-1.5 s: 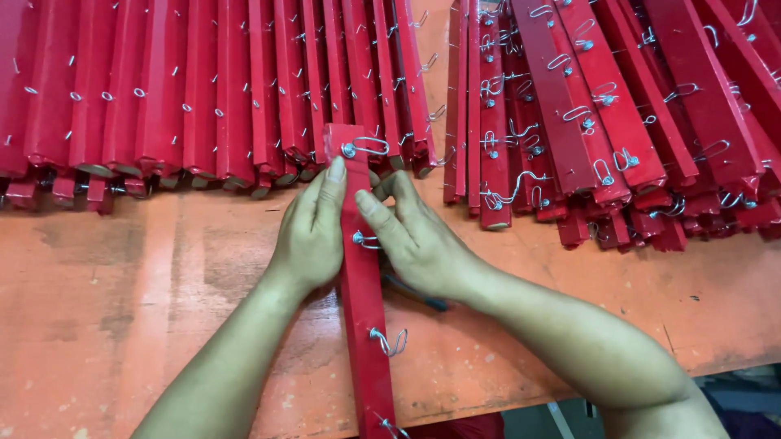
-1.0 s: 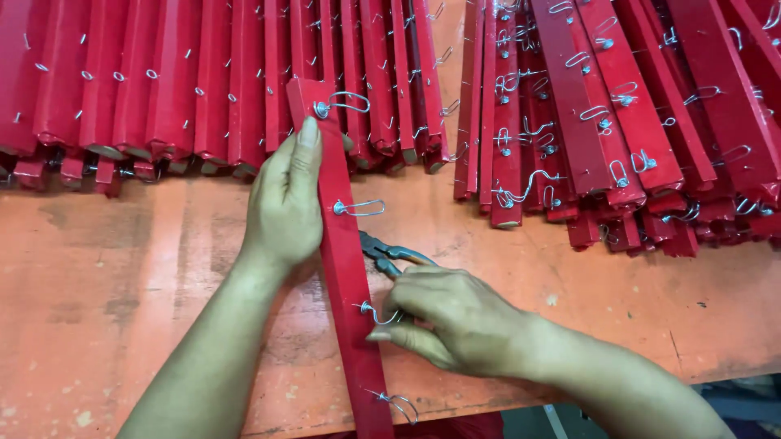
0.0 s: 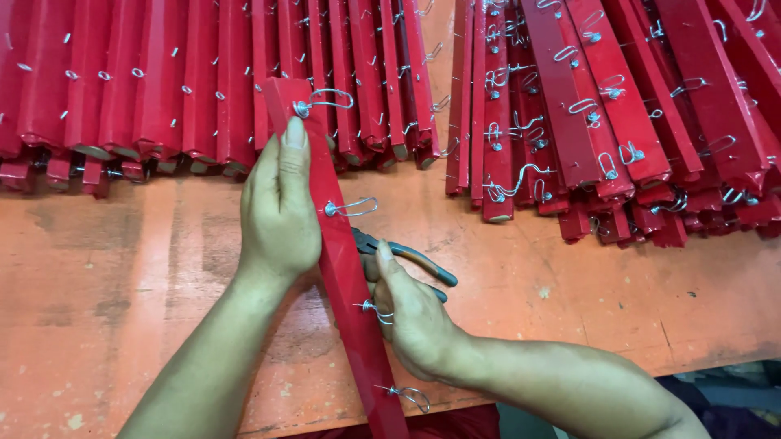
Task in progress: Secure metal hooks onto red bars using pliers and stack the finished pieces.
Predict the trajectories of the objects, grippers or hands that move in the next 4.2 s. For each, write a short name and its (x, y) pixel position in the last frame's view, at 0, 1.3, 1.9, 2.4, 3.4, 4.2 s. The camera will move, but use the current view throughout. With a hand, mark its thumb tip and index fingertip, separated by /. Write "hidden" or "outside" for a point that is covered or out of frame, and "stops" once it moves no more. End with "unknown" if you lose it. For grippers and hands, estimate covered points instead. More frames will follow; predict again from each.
red bar with metal hooks: (348, 290) (326, 232) (307, 221) (323, 223) (266, 199) (256, 198)
left hand: (291, 135)/(319, 141) (272, 122)/(304, 128) (242, 113)/(279, 135) (270, 123)/(301, 144) (157, 98)/(197, 95) (134, 115)/(136, 71)
right hand: (383, 247)/(389, 292) (375, 369)/(344, 291) (358, 330)/(363, 277) (380, 258)/(357, 286) (389, 336)/(412, 314) (383, 267)/(361, 291)

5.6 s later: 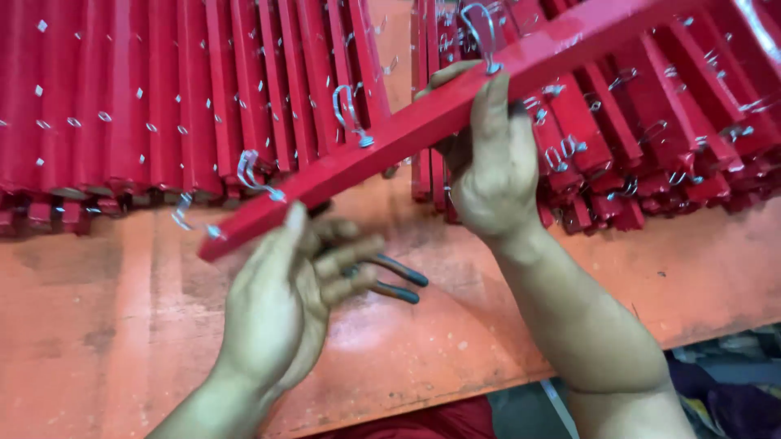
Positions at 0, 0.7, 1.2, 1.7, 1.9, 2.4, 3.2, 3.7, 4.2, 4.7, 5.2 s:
red bar with metal hooks: (470, 98) (364, 285) (363, 292) (355, 296) (350, 300) (348, 306) (333, 310) (332, 314) stops
pliers with teal and orange handles: (381, 273) (381, 273) (381, 273) (381, 273) (381, 273) (381, 273) (355, 261) (402, 184) (395, 157) (384, 150) (346, 220)
left hand: (298, 211)/(339, 225) (297, 116)/(288, 100) (310, 128)/(312, 148) (264, 95)/(322, 90) (302, 120)/(330, 107) (347, 160)/(326, 117) (312, 173)/(300, 130) (318, 178)/(305, 129) (322, 171)/(309, 126) (315, 170)/(305, 126) (312, 170)/(294, 132)
right hand: (452, 110)/(494, 72) (341, 225)/(351, 250) (345, 234)/(340, 256) (330, 236)/(329, 247) (324, 246)/(330, 252) (320, 261)/(305, 237) (362, 276)/(366, 251) (420, 196)/(418, 214) (412, 174)/(383, 172) (389, 161)/(398, 176) (355, 188)/(364, 257)

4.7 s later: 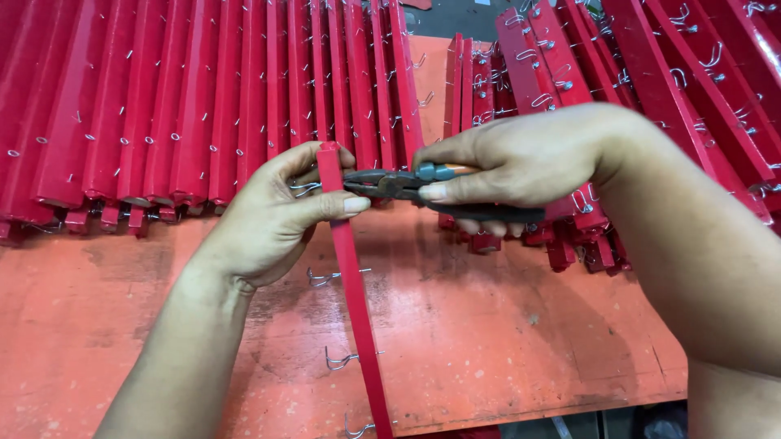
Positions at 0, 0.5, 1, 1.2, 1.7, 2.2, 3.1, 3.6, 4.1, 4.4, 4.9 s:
red bar with metal hooks: (361, 332) (360, 333) (374, 320) (384, 319) (364, 321) (365, 330) (357, 329) (360, 311) (373, 237) (402, 193) (336, 206)
pliers with teal and orange handles: (425, 189) (382, 244) (391, 253) (405, 246) (406, 241) (449, 271) (425, 288) (404, 289) (408, 242) (427, 219) (402, 217)
left hand: (360, 201)/(353, 160) (356, 199)/(342, 163) (356, 173)/(331, 120) (338, 191)/(317, 140) (365, 273)/(360, 236) (388, 289)/(365, 251) (370, 280)/(354, 243) (372, 242)/(359, 221) (380, 133)/(343, 88) (383, 243)/(363, 169) (379, 268)/(373, 207)
right hand: (429, 199)/(434, 211) (393, 218)/(395, 281) (375, 293)/(382, 274) (384, 290)/(405, 273) (374, 302)/(369, 250) (462, 292)/(444, 293) (419, 271)/(445, 324) (404, 299)/(372, 300) (376, 297)/(397, 269) (385, 268)/(388, 230) (360, 284)/(356, 212)

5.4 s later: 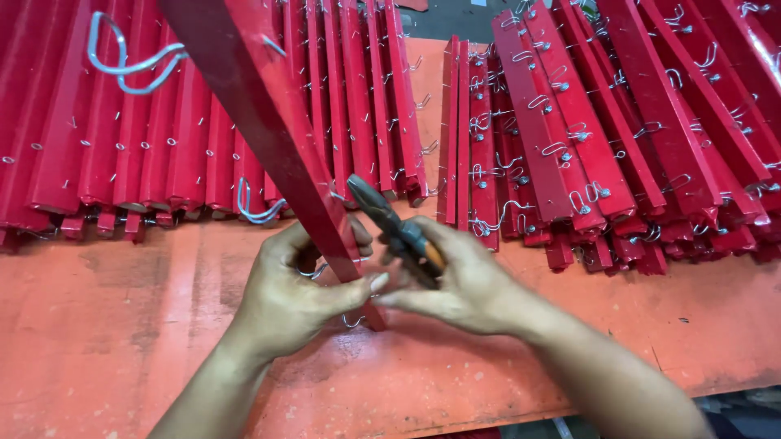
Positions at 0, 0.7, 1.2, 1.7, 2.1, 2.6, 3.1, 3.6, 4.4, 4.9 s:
red bar with metal hooks: (327, 219) (336, 221) (335, 223) (329, 217) (363, 209) (375, 225) (412, 204) (383, 298) (373, 315) (386, 321)
pliers with teal and orange handles: (403, 237) (444, 261) (434, 254) (401, 280) (423, 233) (430, 197) (451, 214) (403, 253) (424, 256) (445, 272)
left hand: (380, 277)/(364, 245) (386, 276)/(370, 236) (381, 263)/(362, 222) (369, 251)/(346, 212) (372, 235)/(368, 178) (381, 228)/(383, 216) (435, 365)/(428, 358) (283, 158)/(364, 172) (351, 207)/(366, 199) (380, 217)/(382, 203)
right hand: (381, 303)/(379, 249) (463, 286)/(460, 280) (442, 275)/(470, 283) (407, 263)/(407, 310) (405, 270)/(402, 231) (407, 263)/(394, 229) (443, 179)/(423, 190) (383, 278)/(395, 276) (426, 287)/(424, 284) (462, 281)/(450, 291)

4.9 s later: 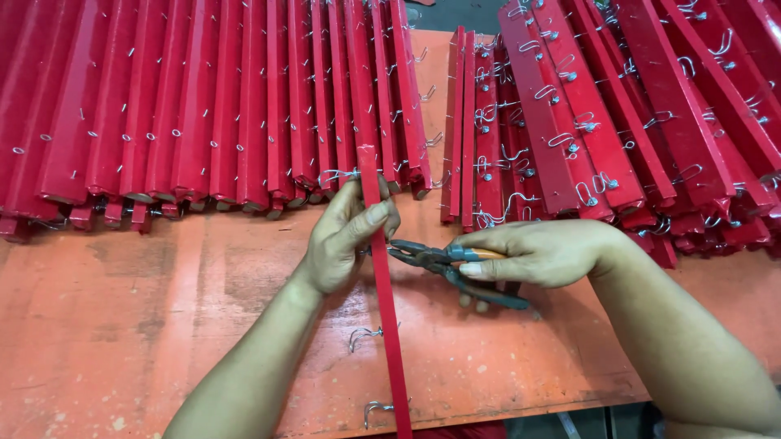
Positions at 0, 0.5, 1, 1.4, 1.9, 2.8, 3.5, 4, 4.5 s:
red bar with metal hooks: (387, 312) (388, 313) (388, 314) (371, 309) (386, 306) (389, 317) (382, 327) (375, 341) (376, 339)
pliers with teal and orange handles: (447, 263) (450, 263) (449, 257) (414, 283) (414, 282) (407, 278) (399, 285) (442, 219) (434, 208)
left hand: (381, 207)/(384, 193) (389, 213)/(389, 200) (388, 217)/(388, 200) (359, 206)/(365, 193) (354, 174)/(392, 174) (311, 61)/(369, 132) (341, 106)/(361, 160) (355, 146)/(361, 164) (364, 151)/(364, 171)
right hand: (464, 272)/(452, 283) (469, 268)/(463, 286) (462, 261)/(461, 281) (427, 263)/(431, 317) (424, 282)/(399, 298) (389, 329)/(391, 299) (385, 342)/(393, 311) (452, 223)/(445, 247) (447, 212)/(445, 235)

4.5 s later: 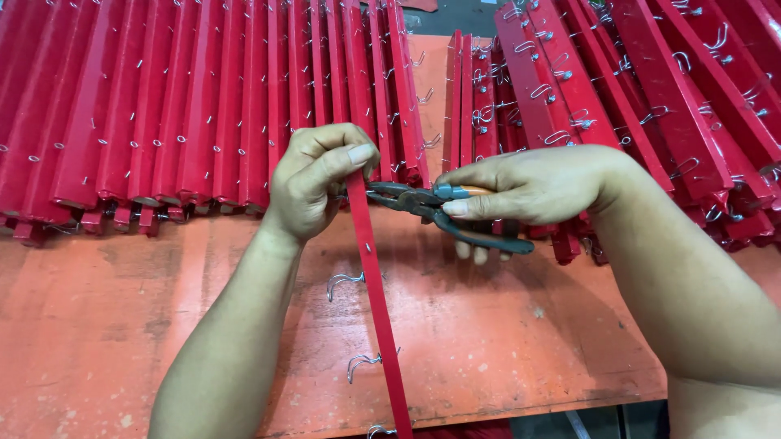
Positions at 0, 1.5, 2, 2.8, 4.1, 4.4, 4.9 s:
red bar with metal hooks: (383, 334) (366, 307) (362, 299) (358, 270) (337, 235) (331, 234) (267, 178)
pliers with teal and orange handles: (437, 206) (393, 288) (339, 277) stops
left hand: (368, 152)/(368, 172) (332, 165)/(331, 134) (318, 152)/(316, 127) (299, 151)/(312, 135) (262, 139)/(277, 144) (253, 142)/(263, 148) (134, 140)/(143, 135)
right hand: (450, 209)/(449, 233) (397, 309)/(392, 276) (371, 348)/(370, 304) (372, 291)/(375, 264) (373, 282)/(375, 271) (365, 302)/(375, 293) (413, 228)/(415, 213)

